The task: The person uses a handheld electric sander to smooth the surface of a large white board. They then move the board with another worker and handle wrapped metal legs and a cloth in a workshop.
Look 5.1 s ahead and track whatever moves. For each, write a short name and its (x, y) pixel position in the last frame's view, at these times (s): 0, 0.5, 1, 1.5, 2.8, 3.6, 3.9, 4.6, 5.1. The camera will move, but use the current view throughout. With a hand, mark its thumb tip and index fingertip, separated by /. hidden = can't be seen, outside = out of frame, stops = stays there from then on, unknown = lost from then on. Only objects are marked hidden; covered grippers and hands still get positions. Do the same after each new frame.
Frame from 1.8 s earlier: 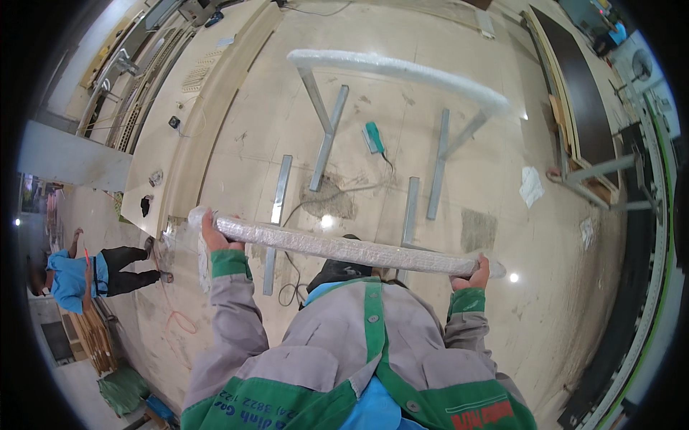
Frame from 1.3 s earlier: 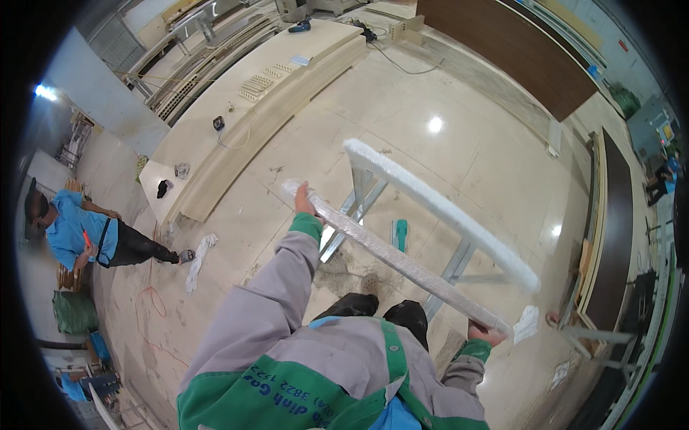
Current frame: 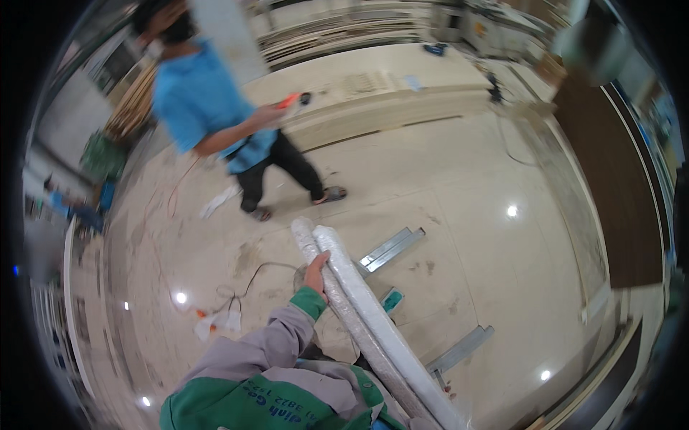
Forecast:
metal stand with plastic-wrapped top bar: (361, 333) (337, 327) (271, 322) (232, 254) (148, 182) (124, 148) (121, 140) stops
metal stand with white wrapped top bar: (379, 320) (346, 304) (267, 298) (232, 244) (150, 175) (128, 145) (125, 137) (119, 135) (118, 139)
left hand: (325, 251)/(336, 254) (258, 271)/(273, 267) (194, 324)/(195, 300) (179, 333)/(178, 316) unknown
right hand: (494, 390)/(487, 378) (517, 312)/(499, 309) (417, 217)/(395, 228) (273, 167)/(261, 178) (169, 132)/(164, 136) (146, 115)/(143, 118) (143, 113)/(139, 115) (131, 113)/(128, 116) (125, 119)/(124, 122)

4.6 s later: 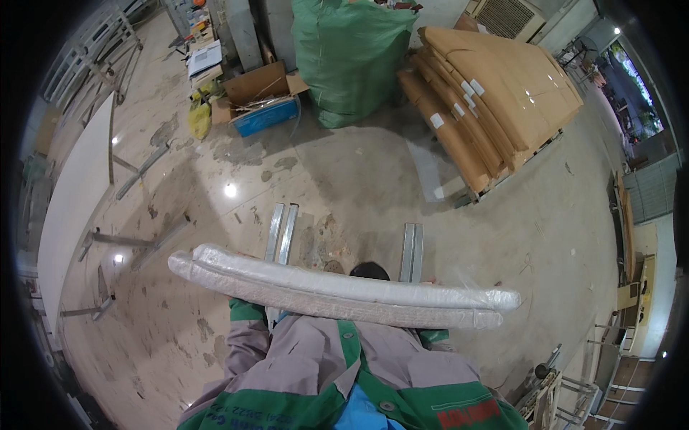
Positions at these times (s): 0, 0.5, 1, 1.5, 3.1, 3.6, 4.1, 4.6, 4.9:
metal stand with plastic-wrapped top bar: (334, 307) (351, 107) (357, 111) (328, 110) hidden hidden hidden hidden hidden
metal stand with white wrapped top bar: (350, 287) (359, 92) (356, 97) (323, 96) hidden hidden hidden hidden hidden
left hand: (219, 266)/(232, 251) (247, 175)/(256, 157) (325, 145)/(316, 146) (311, 215)/(318, 224) (416, 360)/(420, 354) outside outside outside outside
right hand: (447, 285)/(435, 279) (434, 152)/(423, 149) (419, 129)/(413, 134) (362, 138)/(364, 141) (299, 413)/(296, 406) (271, 426)/(269, 421) outside outside outside

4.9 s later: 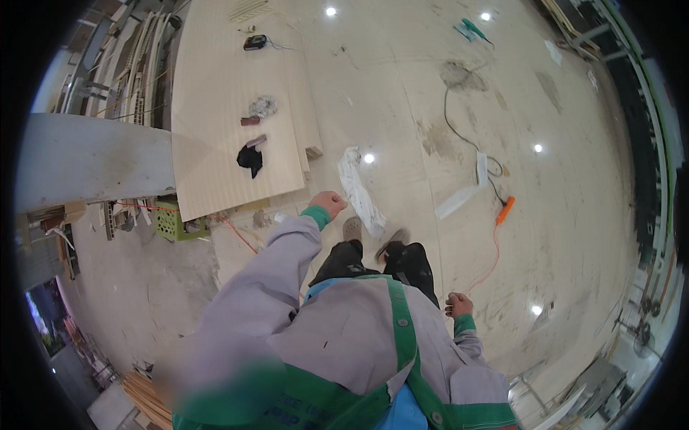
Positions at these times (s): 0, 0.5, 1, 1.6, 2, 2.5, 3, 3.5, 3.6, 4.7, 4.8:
long white cloth: (358, 193) (358, 193) (358, 193) (358, 193) (359, 172) (391, 151) (402, 241) (366, 331) (360, 362) outside outside
small crumpled grey-white rag: (263, 106) (263, 106) (263, 106) (351, 122) (348, 167) (398, 145) hidden hidden hidden hidden hidden
left hand: (346, 204)/(339, 206) (344, 197)/(331, 203) (288, 125)/(260, 120) (344, 134)/(337, 139) (355, 168)/(347, 179) (392, 153)/(396, 149) (408, 277)/(401, 275) (380, 346)/(368, 346) (371, 379)/(363, 382) outside outside
right hand: (450, 294)/(447, 296) (497, 181)/(497, 187) (507, 164)/(508, 171) (445, 136)/(449, 131) (444, 121)/(444, 117) (417, 140)/(400, 120) (420, 166)/(411, 167) (347, 335)/(345, 338) (355, 345)/(356, 348) outside outside

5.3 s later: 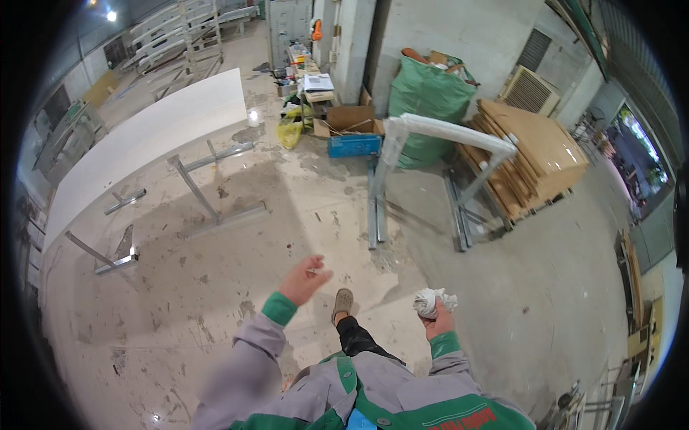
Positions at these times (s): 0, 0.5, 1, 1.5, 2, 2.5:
long white cloth: (433, 302) (370, 164) (335, 129) (327, 115) (322, 102) (323, 102)
left hand: (327, 275)/(320, 260) (268, 308)/(265, 312) (272, 188)/(268, 195) (273, 139)/(274, 145) (263, 127)/(260, 134) (271, 125)/(269, 134)
right hand: (438, 299)/(436, 294) (372, 164)/(374, 162) (338, 125)/(339, 129) (331, 110)/(330, 116) (324, 99)/(331, 107) (327, 97)/(333, 105)

